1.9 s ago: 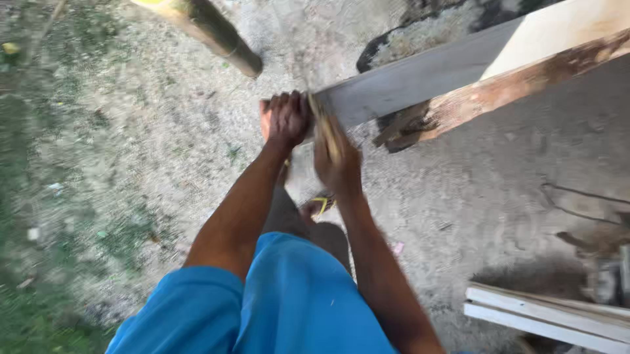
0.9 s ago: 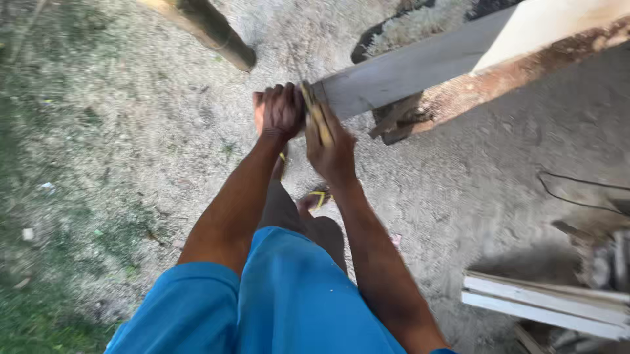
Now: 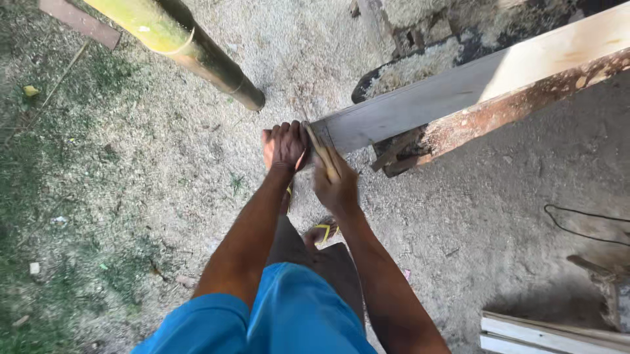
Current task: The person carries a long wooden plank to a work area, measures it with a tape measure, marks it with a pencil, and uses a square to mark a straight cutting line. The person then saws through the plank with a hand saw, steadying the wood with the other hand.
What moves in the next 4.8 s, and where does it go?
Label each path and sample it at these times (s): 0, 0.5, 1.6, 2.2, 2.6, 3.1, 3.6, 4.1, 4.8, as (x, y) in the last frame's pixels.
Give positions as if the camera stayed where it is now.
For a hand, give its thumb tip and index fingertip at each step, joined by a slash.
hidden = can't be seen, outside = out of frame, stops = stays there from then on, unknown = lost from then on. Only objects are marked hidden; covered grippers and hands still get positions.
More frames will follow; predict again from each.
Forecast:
hand saw with wooden handle: (309, 130) (308, 126) (304, 114) (317, 151) (307, 119) (307, 127) (314, 141) (325, 164) (321, 165)
left hand: (304, 126)/(298, 133) (305, 128)/(299, 135) (303, 126)/(297, 133) (306, 126)/(301, 131) (306, 127)/(301, 132) (304, 125)/(300, 132) (305, 127)/(300, 134) (305, 124)/(299, 129) (299, 105)/(294, 118)
right hand: (318, 166)/(318, 158) (322, 167)/(323, 159) (310, 148)/(312, 138) (327, 190)/(334, 174) (313, 152)/(318, 145) (320, 165)/(323, 154) (329, 189)/(336, 173) (346, 219)/(353, 197) (337, 224)/(347, 201)

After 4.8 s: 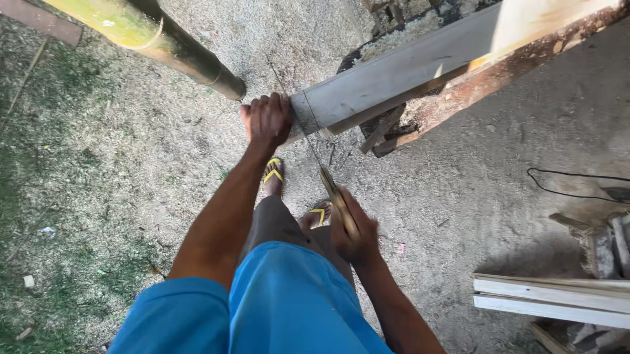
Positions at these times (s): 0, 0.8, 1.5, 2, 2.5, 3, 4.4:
hand saw with wooden handle: (313, 152) (323, 172) (310, 140) (310, 158) (351, 201) (364, 144) outside
long pale wooden plank: (443, 51) (450, 48) (445, 53) (449, 50) (462, 46) (481, 51) outside
short wooden offcut: hidden hidden (268, 122) (260, 110) (214, 5) outside outside
left hand: (284, 92)/(279, 105) (318, 96)/(274, 80) (311, 108)/(301, 97) (313, 96)/(306, 90) (316, 95)/(311, 79) (372, 74)/(360, 40) outside
right hand: (334, 209)/(342, 186) (345, 228)/(354, 204) (321, 186)/(325, 168) (313, 179)/(316, 168) (363, 238)/(371, 218) (359, 176)/(374, 153) (528, 8)/outside

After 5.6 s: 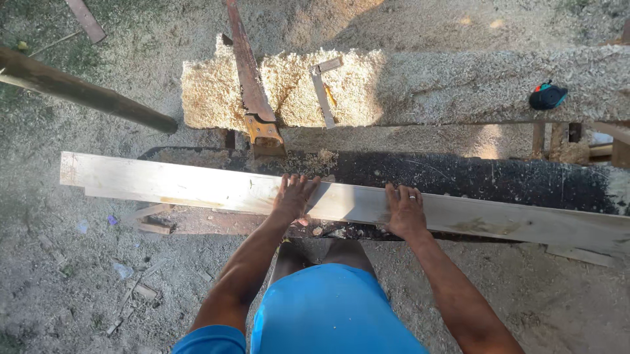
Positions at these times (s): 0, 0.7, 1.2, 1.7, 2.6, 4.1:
long pale wooden plank: (349, 203) (242, 265) outside outside outside outside
left hand: (306, 225)/(319, 176) (221, 276)/(202, 224) outside/(120, 339) outside outside outside
right hand: (385, 224)/(388, 182) (306, 264)/(287, 212) (198, 333)/(142, 322) outside outside outside

